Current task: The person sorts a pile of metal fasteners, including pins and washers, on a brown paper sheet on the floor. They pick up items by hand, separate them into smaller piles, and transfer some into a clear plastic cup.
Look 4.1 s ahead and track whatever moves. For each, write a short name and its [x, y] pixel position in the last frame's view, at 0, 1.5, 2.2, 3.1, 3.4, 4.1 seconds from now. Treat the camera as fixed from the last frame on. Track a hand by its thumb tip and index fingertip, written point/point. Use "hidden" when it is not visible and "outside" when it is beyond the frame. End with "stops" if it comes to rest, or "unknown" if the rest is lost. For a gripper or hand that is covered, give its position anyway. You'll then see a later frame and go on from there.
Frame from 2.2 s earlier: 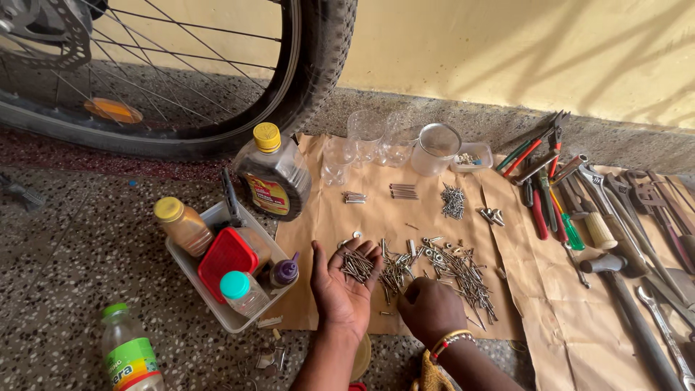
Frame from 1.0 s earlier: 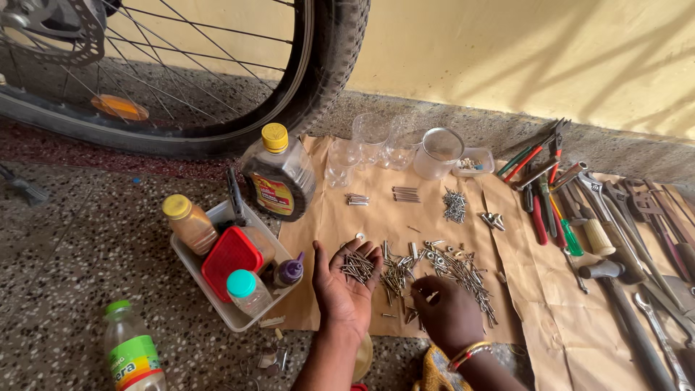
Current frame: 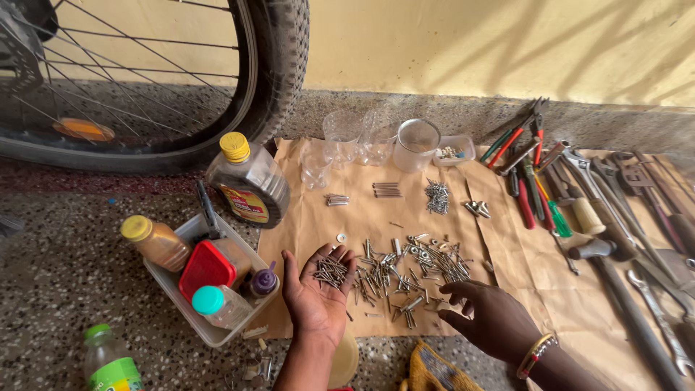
right hand: [443, 313]/[441, 289] [370, 282]/[367, 273] [377, 277]/[382, 279] [396, 276]/[401, 276] [366, 265]/[371, 261] [380, 279]/[386, 279]

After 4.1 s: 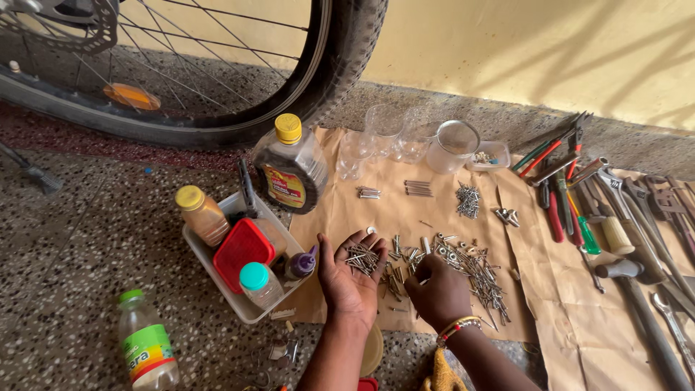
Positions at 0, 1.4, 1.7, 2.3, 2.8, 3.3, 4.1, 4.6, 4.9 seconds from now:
handful of metal nails: [362, 258] [383, 270] [387, 272] [388, 271] [395, 275] stops
left hand: [318, 236]/[361, 235] [344, 242]/[384, 247] [348, 243]/[387, 247] [350, 242]/[389, 246] [357, 245]/[396, 253] stops
right hand: [414, 276]/[419, 277] [470, 301]/[476, 263] [466, 278]/[467, 268] [460, 259]/[462, 261] [430, 363]/[423, 351] [491, 286]/[486, 273] [501, 287]/[500, 284] [477, 283]/[475, 268] [477, 281]/[478, 274]

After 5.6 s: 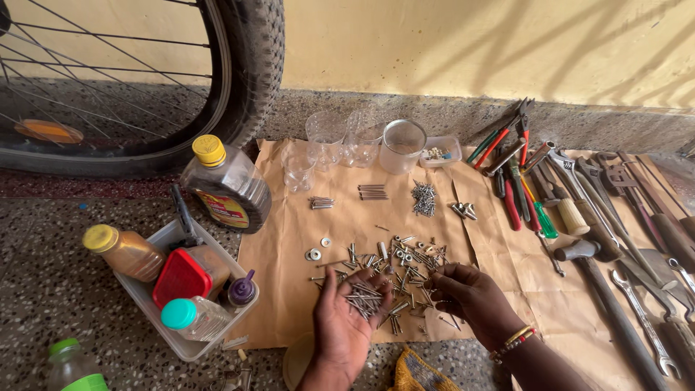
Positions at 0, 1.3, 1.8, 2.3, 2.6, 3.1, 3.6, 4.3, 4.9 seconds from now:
handful of metal nails: [364, 299] [356, 294] [360, 296] [355, 293] [354, 294] [358, 295] [340, 285] [336, 283] [343, 283]
left hand: [326, 269]/[368, 274] [342, 275]/[356, 272] [347, 279]/[362, 270] [333, 273]/[355, 269] [333, 274]/[355, 272] [335, 274]/[360, 273] [314, 263]/[341, 260] [309, 263]/[336, 261] [312, 261]/[342, 260]
right hand: [440, 277]/[434, 278] [429, 292]/[433, 291] [422, 281]/[426, 275] [438, 299]/[442, 299] [427, 299]/[435, 300] [421, 279]/[427, 275] [455, 280]/[456, 275] [470, 303]/[470, 298] [456, 290]/[458, 287]

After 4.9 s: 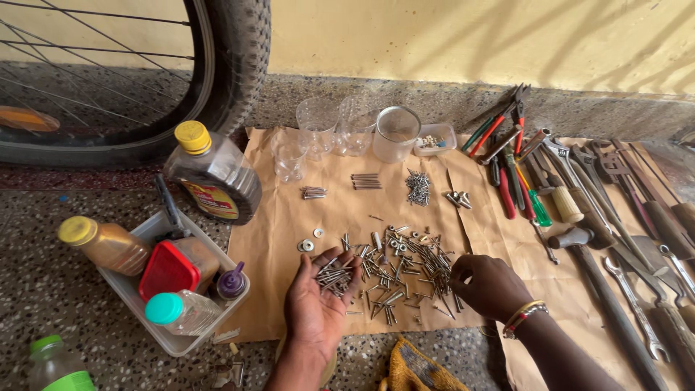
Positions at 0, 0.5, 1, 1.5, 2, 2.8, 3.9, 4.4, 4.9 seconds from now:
handful of metal nails: [335, 276] [363, 288] [340, 279] [340, 280] [340, 283] [370, 292] [404, 319] [357, 273] [362, 285]
left hand: [302, 253]/[334, 252] [335, 263]/[367, 261] [313, 260]/[341, 256] [313, 259]/[342, 257] [313, 260]/[341, 257] [336, 264]/[373, 266] [398, 296]/[420, 297] [333, 256]/[359, 248] [339, 266]/[363, 260]
right hand: [451, 281]/[452, 278] [416, 272]/[412, 258] [483, 299]/[483, 296] [453, 305]/[461, 300] [454, 296]/[464, 293] [395, 293]/[394, 282] [408, 266]/[402, 272] [459, 289]/[462, 289] [447, 305]/[455, 307]

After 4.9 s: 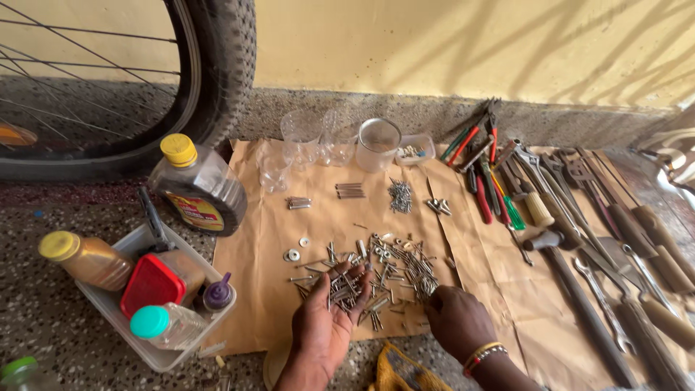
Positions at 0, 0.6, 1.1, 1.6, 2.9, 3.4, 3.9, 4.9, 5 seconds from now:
left hand: [323, 272]/[346, 266] [323, 279]/[349, 274] [327, 275]/[346, 272] [325, 276]/[346, 275] [312, 274]/[333, 273] stops
right hand: [427, 305]/[435, 307] [429, 279]/[429, 277] [420, 289]/[427, 289] [364, 302]/[365, 288] [386, 313]/[381, 276] [417, 282]/[417, 264] [421, 274]/[416, 267] [409, 279]/[412, 276] [408, 280]/[411, 277]

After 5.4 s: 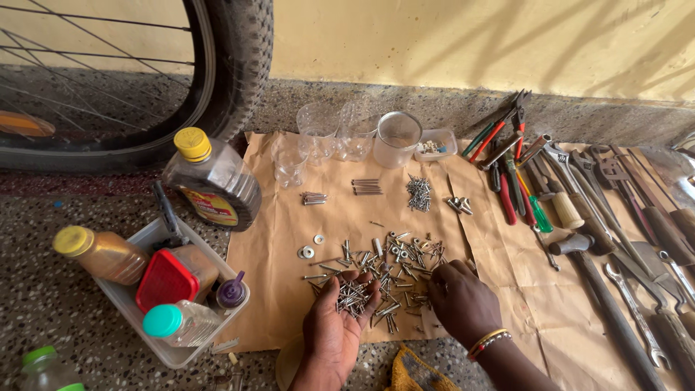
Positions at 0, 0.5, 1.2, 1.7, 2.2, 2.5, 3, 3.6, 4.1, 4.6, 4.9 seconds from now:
left hand: [332, 278]/[351, 277] [328, 274]/[353, 272] [340, 276]/[359, 274] [339, 276]/[357, 273] [341, 276]/[360, 274] [338, 277]/[358, 274] [343, 279]/[366, 280] [339, 277]/[364, 274] stops
right hand: [429, 282]/[435, 282] [431, 273]/[433, 265] [437, 283]/[443, 283] [432, 285]/[440, 285] [428, 284]/[438, 293] [431, 280]/[442, 285] [402, 282]/[398, 273] [391, 297]/[386, 279] [462, 281]/[464, 278] [420, 284]/[423, 279] [400, 292]/[404, 286]

